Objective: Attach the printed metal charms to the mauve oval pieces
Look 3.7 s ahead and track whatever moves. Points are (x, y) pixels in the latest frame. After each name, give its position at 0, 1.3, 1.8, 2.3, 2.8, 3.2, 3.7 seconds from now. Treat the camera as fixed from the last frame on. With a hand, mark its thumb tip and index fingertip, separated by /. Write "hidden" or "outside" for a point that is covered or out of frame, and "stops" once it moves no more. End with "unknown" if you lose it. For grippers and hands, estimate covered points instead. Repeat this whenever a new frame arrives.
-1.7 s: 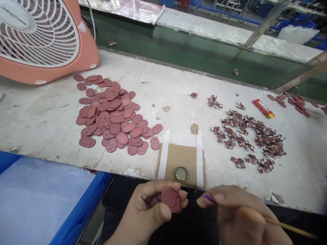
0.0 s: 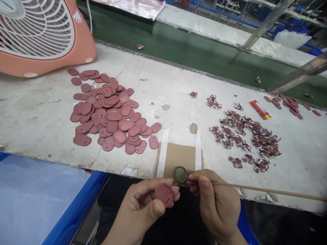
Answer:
mauve oval piece: (164, 195) (171, 201) (180, 209) (191, 218) (189, 240) (185, 237) (182, 230)
wooden applicator stick with purple tip: (250, 188) (242, 225) (283, 202) (297, 225) outside outside outside
printed metal charm: (236, 162) (236, 162) (236, 162) (241, 186) (200, 227) (193, 229) (188, 228)
left hand: (168, 199)/(169, 184) (179, 208)/(177, 190) unknown
right hand: (202, 176)/(191, 180) (217, 217)/(195, 211) (265, 161)/(257, 155) (249, 190)/(247, 187) (207, 237)/(203, 237) (199, 239)/(192, 240) (195, 234)/(187, 242)

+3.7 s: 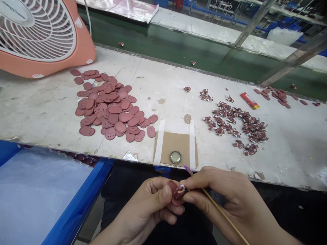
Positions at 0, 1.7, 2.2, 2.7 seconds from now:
mauve oval piece: (175, 193) hidden (160, 192) (161, 194)
wooden applicator stick with purple tip: (214, 202) hidden hidden (210, 194)
printed metal charm: (180, 192) hidden (172, 201) (169, 195)

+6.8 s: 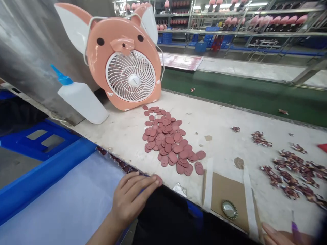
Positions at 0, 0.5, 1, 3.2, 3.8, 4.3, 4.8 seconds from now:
mauve oval piece: (157, 180) (182, 191) (221, 209) (231, 228) (221, 218) (232, 227) (228, 223)

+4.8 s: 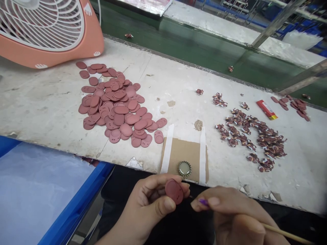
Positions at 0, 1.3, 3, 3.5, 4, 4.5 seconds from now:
mauve oval piece: (174, 191) (176, 193) hidden hidden (199, 209) (197, 213)
wooden applicator stick with purple tip: (263, 225) (248, 217) (231, 146) (235, 145) (274, 226) (250, 233)
printed metal charm: hidden hidden (208, 126) (219, 116) (228, 201) (210, 212)
right hand: (246, 216)/(213, 204) (221, 208)/(198, 200) (210, 129)/(210, 123) (216, 122)/(215, 117) (228, 205)/(223, 195) (213, 219)/(206, 210)

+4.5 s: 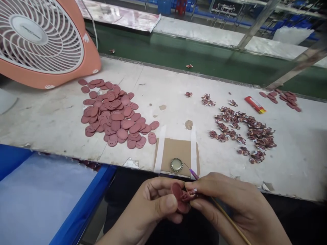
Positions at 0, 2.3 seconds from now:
wooden applicator stick with purple tip: (220, 208) (196, 182)

